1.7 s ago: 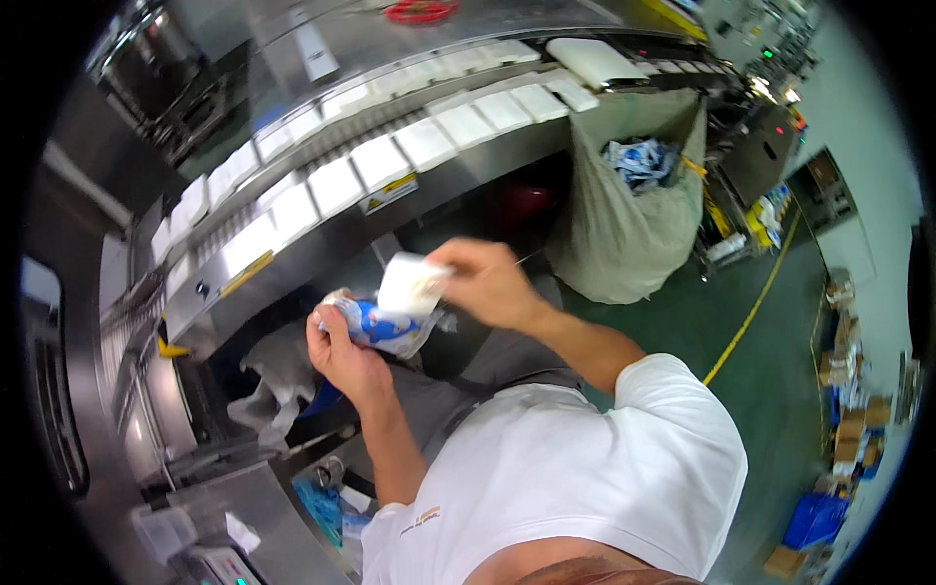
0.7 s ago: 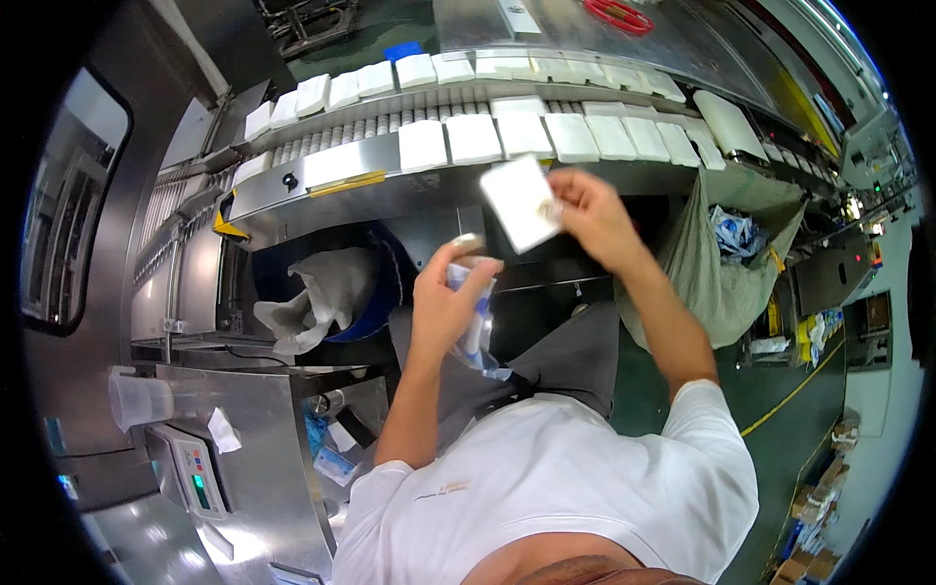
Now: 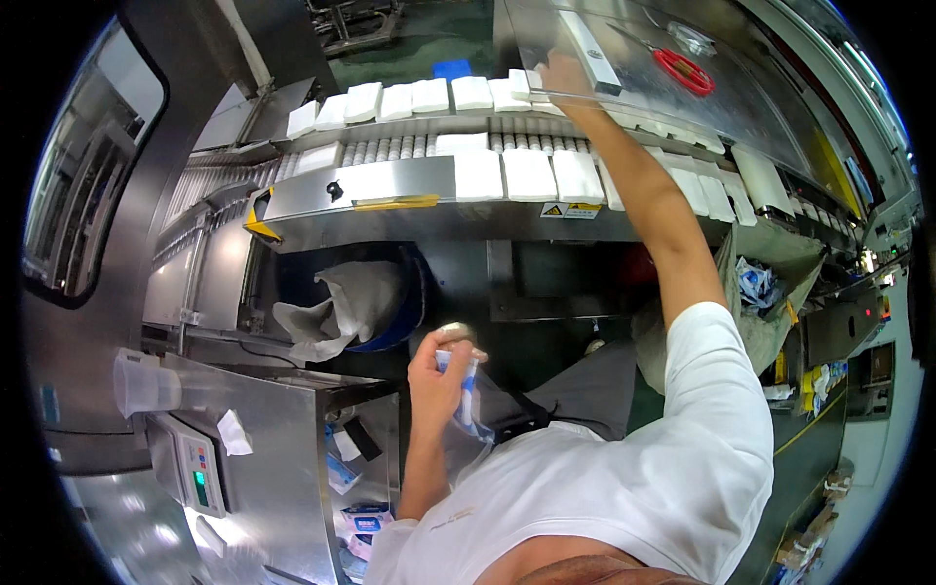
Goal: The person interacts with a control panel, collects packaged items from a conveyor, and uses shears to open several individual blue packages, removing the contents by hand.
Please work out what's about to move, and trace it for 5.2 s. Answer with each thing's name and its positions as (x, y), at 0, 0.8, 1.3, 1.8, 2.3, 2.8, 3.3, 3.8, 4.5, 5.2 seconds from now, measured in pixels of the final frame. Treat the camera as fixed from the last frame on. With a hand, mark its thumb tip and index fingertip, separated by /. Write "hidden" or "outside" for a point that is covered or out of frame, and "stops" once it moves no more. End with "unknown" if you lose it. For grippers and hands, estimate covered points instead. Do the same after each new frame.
red-handled scissors: (677, 69) (677, 69) (677, 69) (677, 69) (677, 69) (677, 69) (681, 67) (670, 302) (616, 363) (743, 192)
blue plastic wipes wrapper: (467, 395) (775, 272) hidden hidden hidden hidden hidden hidden hidden hidden
blue wipes package: hidden hidden (269, 573) (444, 398) (522, 378) (473, 337) (471, 336) (469, 281) (485, 275) (480, 308)
left hand: (467, 344)/(466, 332) (525, 331)/(516, 313) (278, 555)/(271, 582) (452, 429)/(415, 381) (512, 398)/(514, 345) (503, 365)/(485, 342) (505, 371)/(484, 347) (505, 317)/(488, 302) (527, 319)/(506, 299) (511, 348)/(490, 329)
right hand: (542, 67)/(552, 59) (785, 304)/(795, 294) (650, 264)/(654, 250) (467, 389)/(455, 375) (540, 357)/(545, 371) (529, 371)/(534, 362) (679, 67)/(686, 68) (667, 299)/(658, 268) (603, 384)/(607, 361) (741, 185)/(757, 161)

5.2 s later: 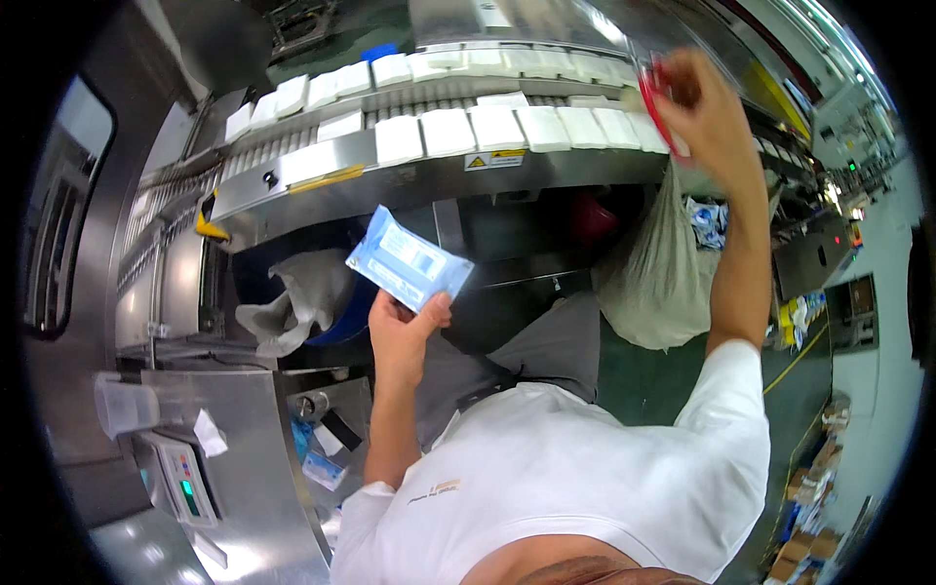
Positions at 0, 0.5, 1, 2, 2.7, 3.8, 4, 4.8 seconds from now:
red-handled scissors: (657, 105) outside (583, 10) stops
blue wipes package: (409, 262) (418, 280) (459, 272) (427, 279) (487, 281) (454, 330) (446, 349) (392, 377)
white folded wipes stack: hidden hidden hidden (446, 266) (503, 276) (519, 243) (500, 255) (421, 44)
left hand: (445, 295)/(424, 282) (446, 313)/(431, 296) (457, 305)/(471, 298) (403, 231)/(403, 234) (457, 252)/(455, 253) (471, 277)/(456, 241) (475, 273)/(474, 263) (368, 313)/(370, 311)
right hand: (651, 96)/(667, 73) outside (510, 308)/(501, 294) (511, 310)/(516, 280) (503, 274)/(501, 262) (530, 255)/(530, 218) (507, 230)/(499, 200) (424, 44)/(434, 54)

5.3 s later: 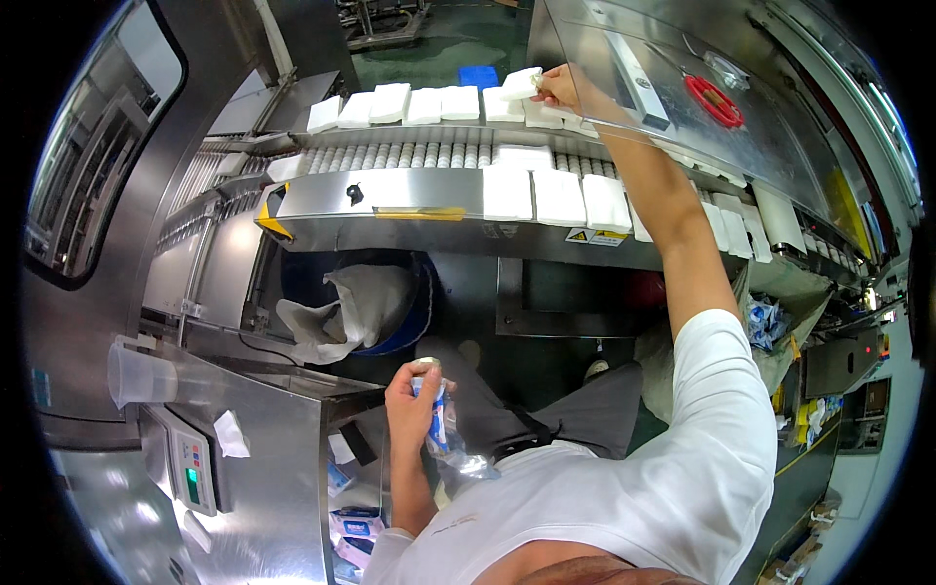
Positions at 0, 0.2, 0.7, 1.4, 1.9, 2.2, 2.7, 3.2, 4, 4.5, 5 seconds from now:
blue wipes package: (445, 427) (447, 428) (451, 430) (520, 361) (778, 317) hidden hidden hidden hidden hidden hidden
white folded wipes stack: (522, 83) (506, 94) (545, 102) hidden hidden hidden hidden hidden hidden hidden hidden
left hand: (435, 371)/(436, 370) (438, 371)/(439, 369) (441, 371)/(442, 371) (478, 318)/(480, 318) (423, 374)/(407, 361) (244, 479)/(224, 498) (254, 493)/(236, 501) (264, 469)/(241, 471) (258, 457)/(231, 461) (258, 435)/(228, 441) (276, 426)/(247, 437)
right hand: (527, 87)/(531, 92) (520, 87)/(523, 94) (541, 87)/(544, 83) (550, 380)/(538, 341) (767, 323)/(773, 326) (741, 292)/(754, 279) (588, 270)/(606, 216) (590, 232)/(587, 183) (620, 240)/(629, 192) (672, 253)/(684, 207) (715, 255)/(730, 220)

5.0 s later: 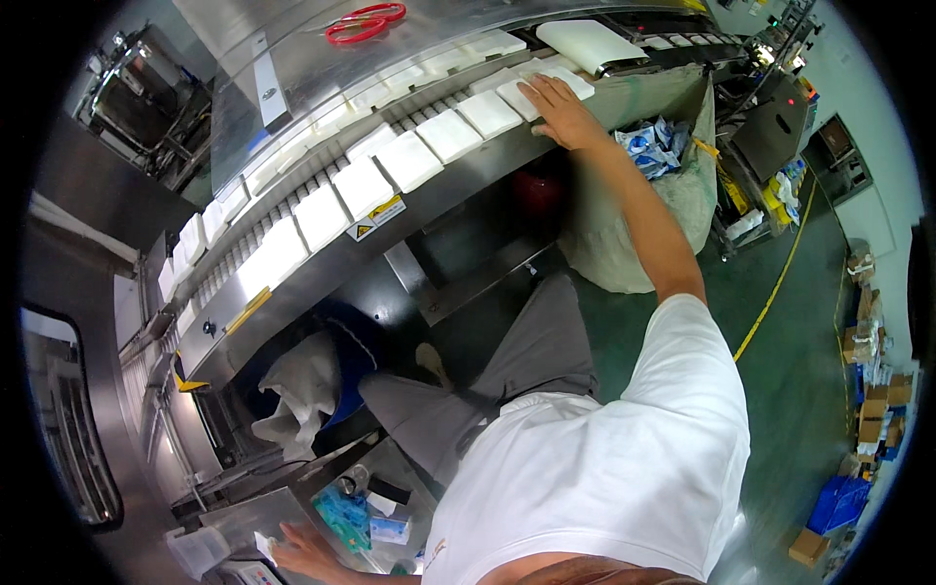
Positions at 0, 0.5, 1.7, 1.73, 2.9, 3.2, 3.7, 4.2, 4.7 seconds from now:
red-handled scissors: (360, 25) (360, 25) (360, 25) (360, 25) (360, 25) (360, 25) (360, 25) (356, 27) (411, 24)
white folded wipes stack: (532, 92) (528, 62) hidden hidden hidden hidden hidden hidden hidden
blue dolphin-print wipes package: hidden hidden hidden hidden (369, 457) (401, 377) (396, 379) (406, 382) (365, 371)
left hand: (288, 520)/(280, 541) (283, 514)/(271, 528) (297, 566)/outside (300, 568)/outside (368, 473)/(337, 462) (402, 406)/(372, 384) (436, 390)/(410, 375) (444, 400)/(419, 383) (406, 385)/(382, 370)
right hand: (536, 130)/(519, 89) (544, 72)/(537, 53) (445, 309)/(429, 298) (442, 315)/(426, 304) (379, 442)/(375, 435) (418, 370)/(420, 371) (456, 362)/(453, 347) (366, 29)/(380, 15) (421, 38)/(418, 7)

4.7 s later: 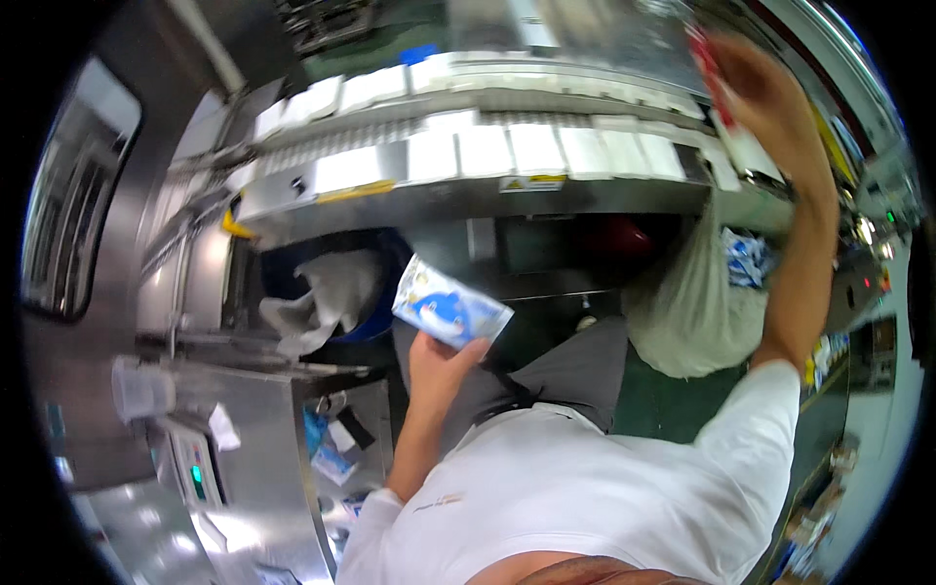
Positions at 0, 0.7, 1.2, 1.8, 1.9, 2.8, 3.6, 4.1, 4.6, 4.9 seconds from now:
red-handled scissors: (709, 73) (586, 348) (626, 308) (625, 25) (614, 22) stops
blue dolphin-print wipes package: (449, 307) (458, 267) (414, 293) (494, 316) (484, 319) (546, 353) (560, 325) (563, 302) (543, 366) (566, 377)
white folded wipes stack: hidden hidden hidden hidden hidden hidden (585, 325) (640, 250) (626, 293) (628, 306)
left hand: (484, 341)/(462, 315) (498, 309)/(475, 283) (451, 325)/(432, 300) (508, 357)/(494, 332) (504, 356)/(495, 335) (547, 321)/(544, 325) (566, 272)/(562, 272) (522, 245)/(521, 255) (615, 315)/(610, 284) (616, 321)/(612, 301)
right hand: (700, 83)/(700, 56) (571, 374)/(579, 346) (634, 320)/(645, 298) (623, 26)/(635, 11) (607, 129)/(604, 87) (573, 354)/(578, 349) (616, 360)/(629, 334) (672, 260)/(664, 247) (647, 280)/(639, 269) (648, 298)/(651, 275)

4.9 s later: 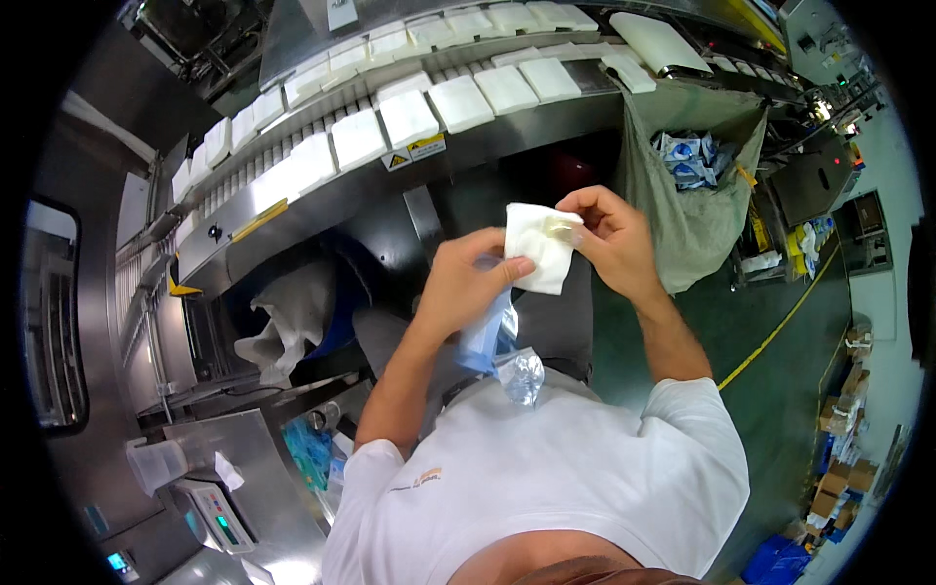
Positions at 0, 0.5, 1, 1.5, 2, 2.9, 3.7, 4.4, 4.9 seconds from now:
red-handled scissors: outside outside outside outside outside outside outside outside (560, 94)
blue dolphin-print wipes package: (494, 339) (503, 332) (505, 321) (536, 259) (682, 121) hidden hidden hidden hidden
white folded wipes stack: (540, 247) (531, 239) (598, 65) (592, 75) stops
blue dolphin-print wipes package: hidden hidden hidden hidden hidden (296, 538) (434, 286) (391, 294) (308, 289)
left hand: (532, 267)/(524, 247) (528, 259)/(523, 245) (523, 255)/(503, 230) (522, 206)/(503, 191) (368, 330)/(351, 315) (294, 549)/(282, 559) (443, 319)/(447, 300) (435, 322)/(415, 302) (354, 305)/(340, 295)
right hand: (561, 232)/(560, 206) (545, 242)/(537, 223) (609, 63)/(610, 57) (585, 206)/(577, 179) (684, 139)/(692, 127) (450, 236)/(433, 226) (458, 295)/(458, 293) outside (520, 113)/(500, 74)

